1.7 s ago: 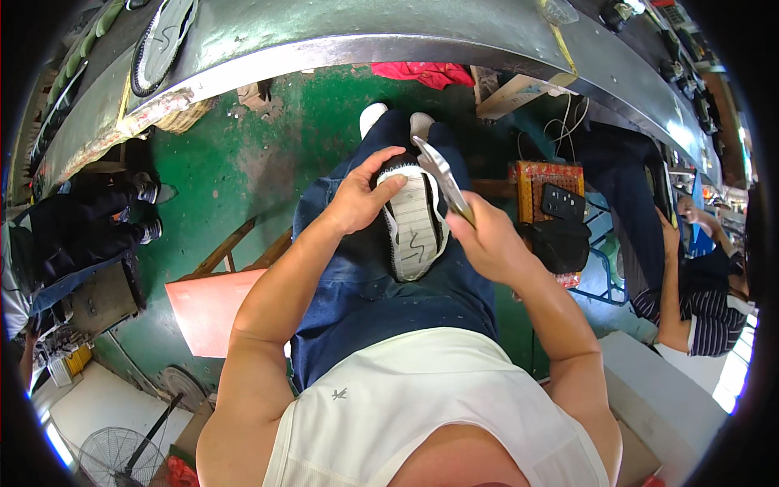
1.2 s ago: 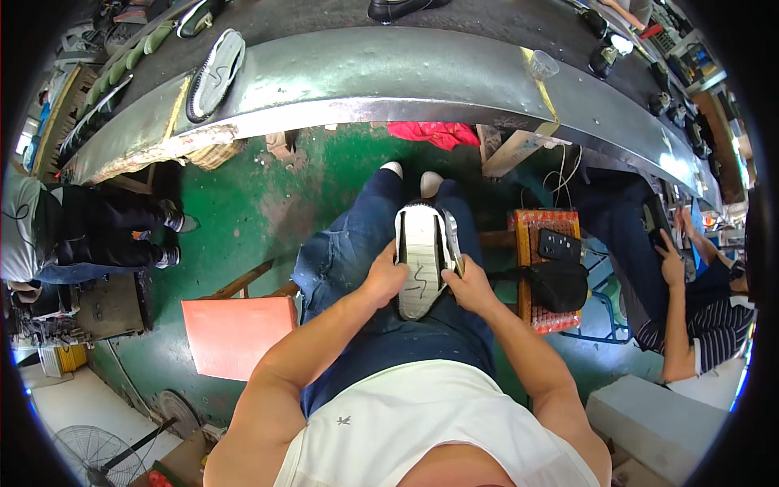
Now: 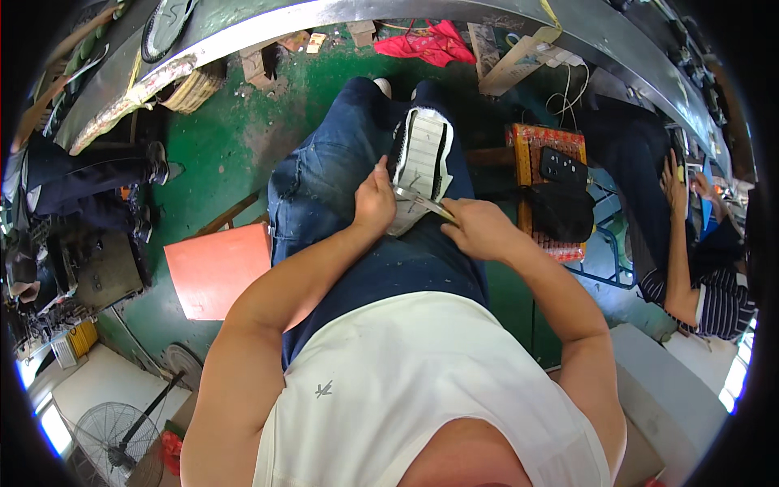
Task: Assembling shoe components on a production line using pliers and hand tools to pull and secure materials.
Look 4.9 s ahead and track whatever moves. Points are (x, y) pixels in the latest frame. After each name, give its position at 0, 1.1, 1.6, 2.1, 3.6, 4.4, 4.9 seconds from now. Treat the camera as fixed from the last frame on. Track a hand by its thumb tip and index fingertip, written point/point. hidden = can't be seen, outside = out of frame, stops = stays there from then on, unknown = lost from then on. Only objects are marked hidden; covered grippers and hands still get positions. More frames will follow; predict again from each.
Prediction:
metal lasting pliers: (426, 205) (441, 154) (469, 169) (470, 181) (467, 190) (437, 222) (426, 218)
black and olive shoe with white insole: (420, 168) (425, 167) (424, 166) (408, 190) (418, 185) stops
left hand: (380, 162)/(383, 156) (413, 190)/(421, 157) (395, 219)/(395, 154) (429, 159)/(426, 146) (416, 175)/(426, 147) (425, 176)/(423, 168) (423, 175)/(422, 171)
right hand: (448, 229)/(452, 217) (448, 172)/(458, 172) (469, 200)/(469, 207) (474, 218)/(474, 214) (471, 208)/(464, 216) (457, 245)/(459, 230) (448, 241)/(452, 226)

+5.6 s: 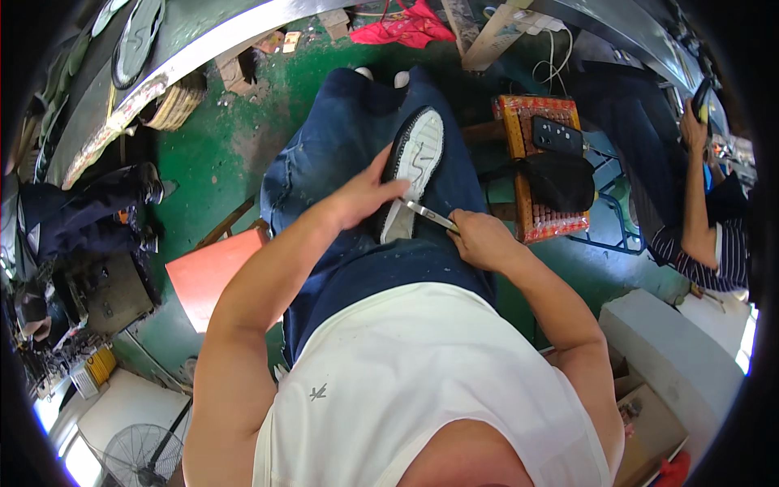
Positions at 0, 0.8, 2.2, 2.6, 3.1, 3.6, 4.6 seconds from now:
metal lasting pliers: (430, 215) (424, 158) outside outside outside outside (457, 150)
black and olive shoe with white insole: (411, 173) (413, 171) outside outside outside outside hidden
black and olive shoe with white insole: (138, 40) (138, 40) (138, 40) (138, 40) (138, 40) (138, 40) (344, 143)
black shoe with greyish insole: hidden hidden hidden hidden hidden outside (164, 19)
left hand: (410, 182)/(403, 147) (403, 208)/(380, 157) unknown
right hand: (453, 234)/(458, 226) (438, 179)/(449, 188) outside (591, 9)/(601, 8) (586, 6)/(599, 7) outside (448, 169)/(446, 170)

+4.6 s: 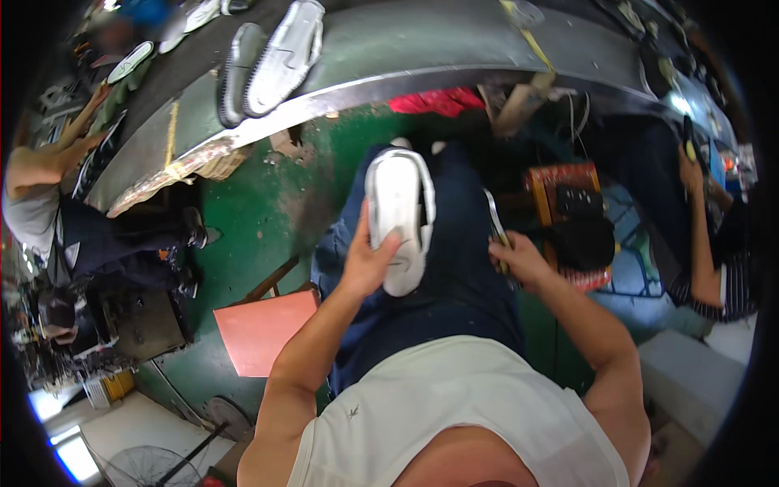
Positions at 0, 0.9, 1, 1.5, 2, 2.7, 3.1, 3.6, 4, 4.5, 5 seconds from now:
metal lasting pliers: (497, 229) (483, 223) (475, 225) (452, 235) (437, 235) (450, 215) (493, 228) (468, 258) (469, 257) (480, 206) (461, 241)
black and olive shoe with white insole: (399, 220) (435, 238) (434, 241) (422, 251) (418, 249) (418, 244) (451, 240) (459, 244) (446, 236) stops
left hand: (398, 236)/(372, 206) (438, 177)/(437, 176) (428, 182)/(430, 176) (412, 218)/(406, 191) (402, 212)/(398, 193) (398, 255)/(395, 226) (434, 268)/(441, 214) (442, 256)/(441, 229) (418, 229)/(420, 224) (441, 242)/(446, 212) (441, 254)/(425, 228)
right hand: (489, 246)/(487, 247) (488, 255)/(487, 257) (483, 263)/(480, 260) (458, 266)/(452, 269) (458, 258)/(461, 246) (435, 249)/(448, 246) (484, 254)/(487, 253) (501, 274)/(502, 260) (486, 277)/(489, 261) (488, 242)/(496, 241) (469, 256)/(480, 254)

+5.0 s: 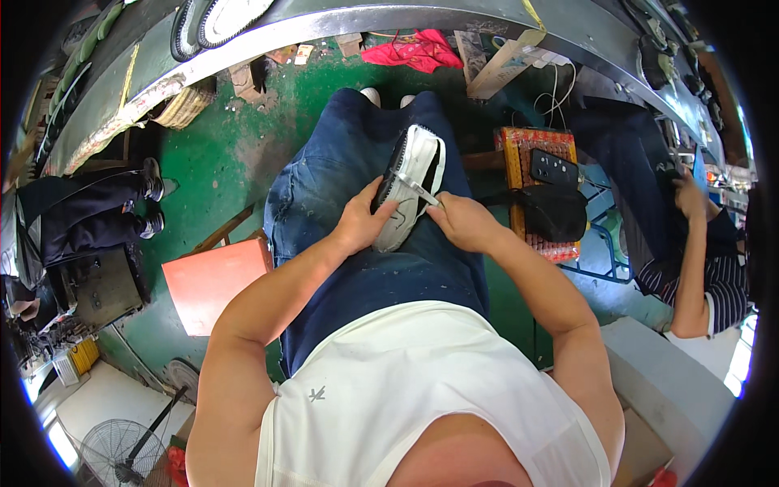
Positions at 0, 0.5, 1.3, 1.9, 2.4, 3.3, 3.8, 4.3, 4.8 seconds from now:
metal lasting pliers: (419, 190) (477, 180) (437, 197) (427, 180) (434, 187) (432, 156) (430, 216) (421, 213) (428, 225)
black and olive shoe with white insole: (408, 186) (401, 159) (405, 192) (406, 193) (409, 190) (410, 198) (409, 194) (404, 193) (410, 195)
left hand: (397, 204)/(381, 176) (387, 162)/(365, 111) (388, 180)/(383, 174) (390, 163)/(408, 174) (406, 162)/(409, 159) (425, 174)/(410, 168) (424, 173)/(408, 168) (417, 172)/(407, 165) (421, 194)/(403, 166)
right hand: (427, 207)/(440, 207) (483, 194)/(465, 202) (446, 224)/(455, 223) (447, 209)/(463, 211) (433, 210)/(440, 223) (444, 179)/(458, 195) (461, 240)/(455, 212) (442, 233)/(445, 225) (459, 242)/(462, 233)

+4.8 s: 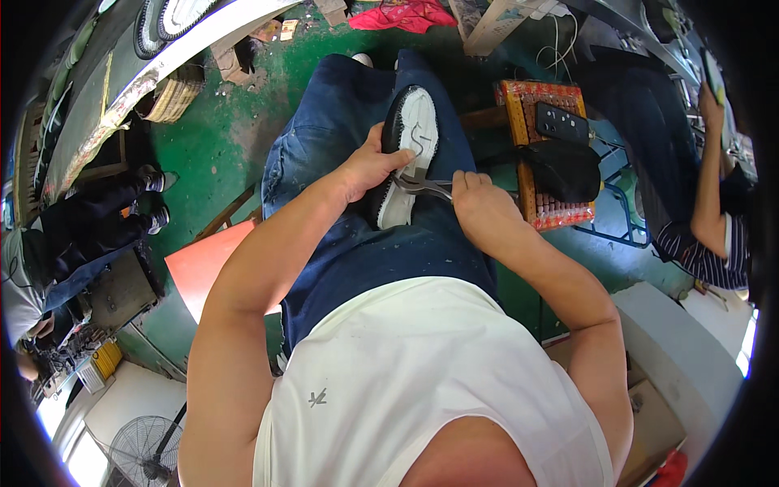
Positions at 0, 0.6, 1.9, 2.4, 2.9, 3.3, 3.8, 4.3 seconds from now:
metal lasting pliers: (426, 186) (424, 204) (410, 198) (441, 221) (460, 175) (448, 161) (458, 130) (450, 160)
black and olive shoe with white insole: (405, 156) (400, 162) (402, 153) (416, 161) (400, 153) outside outside outside
black shoe with loose white edging: (186, 13) (186, 13) (186, 13) (186, 13) (186, 13) (186, 13) (186, 13) outside
left hand: (416, 153)/(396, 126) (403, 175)/(383, 134) (407, 165)/(382, 133) (406, 199)/(378, 158) (385, 180)/(375, 145) unknown
right hand: (462, 203)/(465, 193) (458, 225)/(458, 218) (440, 220)/(443, 214) (463, 242)/(468, 234) (461, 196)/(462, 207) (457, 176)/(453, 189) (466, 143)/(457, 157) (457, 172)/(449, 188)

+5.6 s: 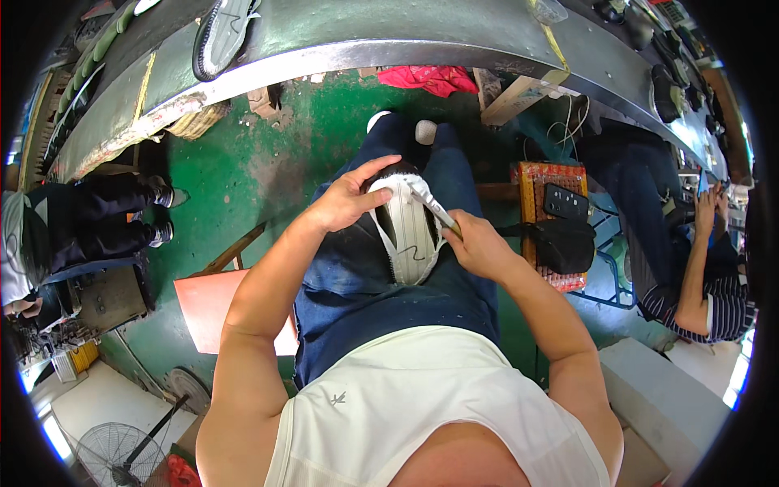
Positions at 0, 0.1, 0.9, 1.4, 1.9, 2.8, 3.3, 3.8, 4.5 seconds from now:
metal lasting pliers: (436, 208) (437, 212) (449, 173) (461, 162) (494, 204) (446, 238) (466, 224) (445, 203) (505, 212)
black shoe with loose white edging: (407, 225) (410, 226) (418, 228) (429, 225) (438, 216) (427, 218) (443, 220) (439, 212) (440, 199)
left hand: (393, 191)/(400, 160) (398, 193)/(403, 161) (390, 219)/(408, 193) (391, 242)/(413, 206) (407, 257)/(413, 207) (392, 214)/(396, 204) (424, 238)/(435, 208) (421, 245)/(428, 207) (443, 203)/(429, 138)
right hand: (443, 232)/(448, 222) (450, 239)/(454, 226) (433, 210)/(447, 197) (451, 191)/(456, 184) (491, 238)/(494, 234) (476, 261)/(470, 238) (480, 246)/(483, 236) (458, 224)/(469, 221) (501, 231)/(494, 233)

